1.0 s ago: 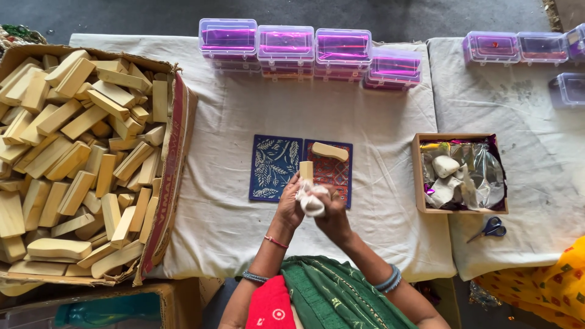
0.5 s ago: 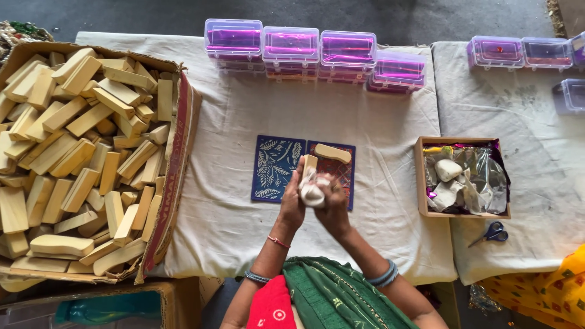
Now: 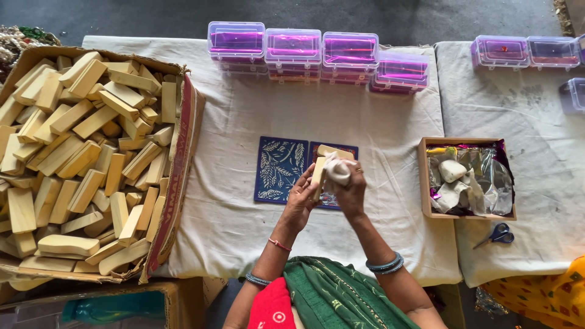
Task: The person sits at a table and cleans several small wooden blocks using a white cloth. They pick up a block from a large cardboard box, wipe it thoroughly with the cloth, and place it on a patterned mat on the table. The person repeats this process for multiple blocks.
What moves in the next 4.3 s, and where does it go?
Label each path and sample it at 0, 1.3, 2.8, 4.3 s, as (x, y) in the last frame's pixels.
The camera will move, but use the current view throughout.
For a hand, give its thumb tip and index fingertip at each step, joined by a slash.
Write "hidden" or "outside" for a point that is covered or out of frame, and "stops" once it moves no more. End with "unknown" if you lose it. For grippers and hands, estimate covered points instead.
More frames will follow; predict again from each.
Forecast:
small wooden block: (318, 178) (316, 189) (318, 185) (298, 174)
white cloth: (336, 170) (333, 184) (332, 179) (357, 206)
left hand: (316, 184)/(314, 166) (319, 196)/(313, 168) (312, 187)/(322, 179) (296, 179)/(290, 172)
right hand: (326, 175)/(333, 164) (325, 197)/(327, 184) (323, 182)/(329, 169) (355, 202)/(361, 194)

